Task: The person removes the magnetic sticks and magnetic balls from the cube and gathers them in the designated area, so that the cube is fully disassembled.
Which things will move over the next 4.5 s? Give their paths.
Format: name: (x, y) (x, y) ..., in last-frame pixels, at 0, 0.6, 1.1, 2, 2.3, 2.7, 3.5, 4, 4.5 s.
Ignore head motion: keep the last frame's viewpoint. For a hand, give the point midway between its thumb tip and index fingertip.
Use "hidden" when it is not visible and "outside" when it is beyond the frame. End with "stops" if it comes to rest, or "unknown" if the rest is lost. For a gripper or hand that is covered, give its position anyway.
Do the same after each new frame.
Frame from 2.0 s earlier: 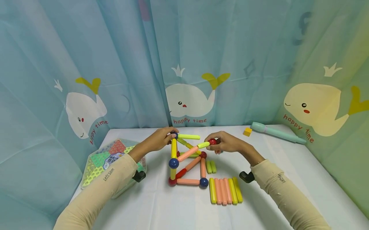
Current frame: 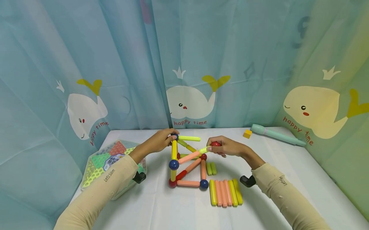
red magnetic ball: (216, 145) (215, 148) (214, 150) (214, 154) (216, 152) (217, 152) (212, 156) (220, 152) (233, 147)
short lime magnetic stick: (204, 150) (204, 154) (204, 156) (204, 157) (205, 157) (205, 156) (191, 173) stops
right hand: (216, 151) (213, 154) (213, 155) (213, 158) (214, 158) (214, 158) (210, 161) (222, 152) (237, 149)

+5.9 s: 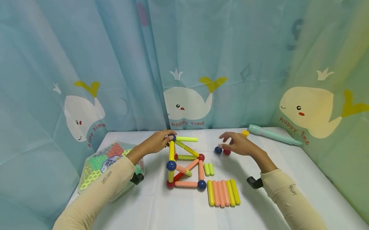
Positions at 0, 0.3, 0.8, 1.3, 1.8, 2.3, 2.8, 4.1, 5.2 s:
long lime magnetic stick: (187, 139) (187, 139) (184, 138) (186, 138) (225, 146) (246, 180) (242, 189) hidden (239, 190)
short lime magnetic stick: (189, 173) (189, 173) (189, 173) (189, 173) (189, 173) (189, 173) (189, 173) (188, 173) (199, 167)
right hand: (226, 144) (196, 138) (184, 140) (188, 142) (225, 146) (244, 174) (242, 183) (194, 174) (201, 170)

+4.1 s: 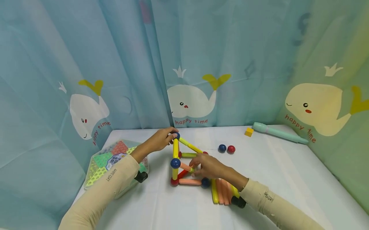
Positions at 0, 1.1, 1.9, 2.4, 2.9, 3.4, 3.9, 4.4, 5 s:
short lime magnetic stick: (192, 171) (202, 165) (204, 166) (204, 167) (206, 166) (217, 162) (252, 172) (230, 162) (220, 166)
right hand: (198, 172) (204, 168) (207, 172) (205, 171) (206, 169) (219, 163) (253, 174) (232, 166) (225, 168)

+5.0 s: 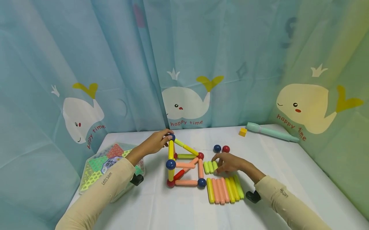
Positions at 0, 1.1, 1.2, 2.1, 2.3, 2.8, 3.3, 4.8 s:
long pink magnetic stick: (185, 165) (183, 165) (183, 165) (187, 165) (188, 164) (186, 164) (183, 168) (246, 187)
right hand: (220, 168) (182, 168) (182, 168) (187, 168) (188, 168) (186, 169) (181, 170) (247, 178)

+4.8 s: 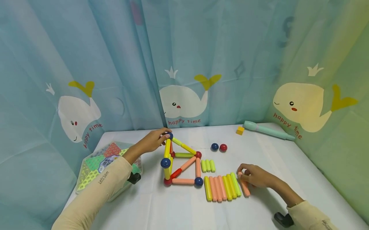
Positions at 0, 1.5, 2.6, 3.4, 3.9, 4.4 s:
right hand: (244, 176) (242, 179) (216, 155) (198, 152) (201, 151) (201, 149)

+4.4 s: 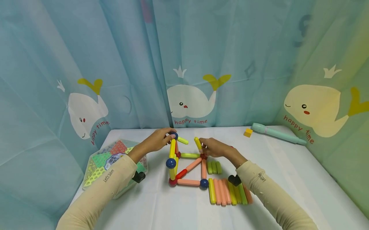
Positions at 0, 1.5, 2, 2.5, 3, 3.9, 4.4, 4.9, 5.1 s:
long yellow magnetic stick: (199, 145) (253, 190) (255, 194) stops
short lime magnetic stick: (183, 141) (183, 141) (183, 141) (183, 141) (182, 141) (225, 167) (223, 168) (224, 167) hidden
left hand: (183, 135) (183, 135) (183, 135) (185, 135) (183, 135) (182, 135) (182, 135) (178, 132) (176, 140)
right hand: (207, 151) (254, 182) (255, 161) (196, 141) (187, 141) (230, 168) (229, 170) (229, 167) (223, 176)

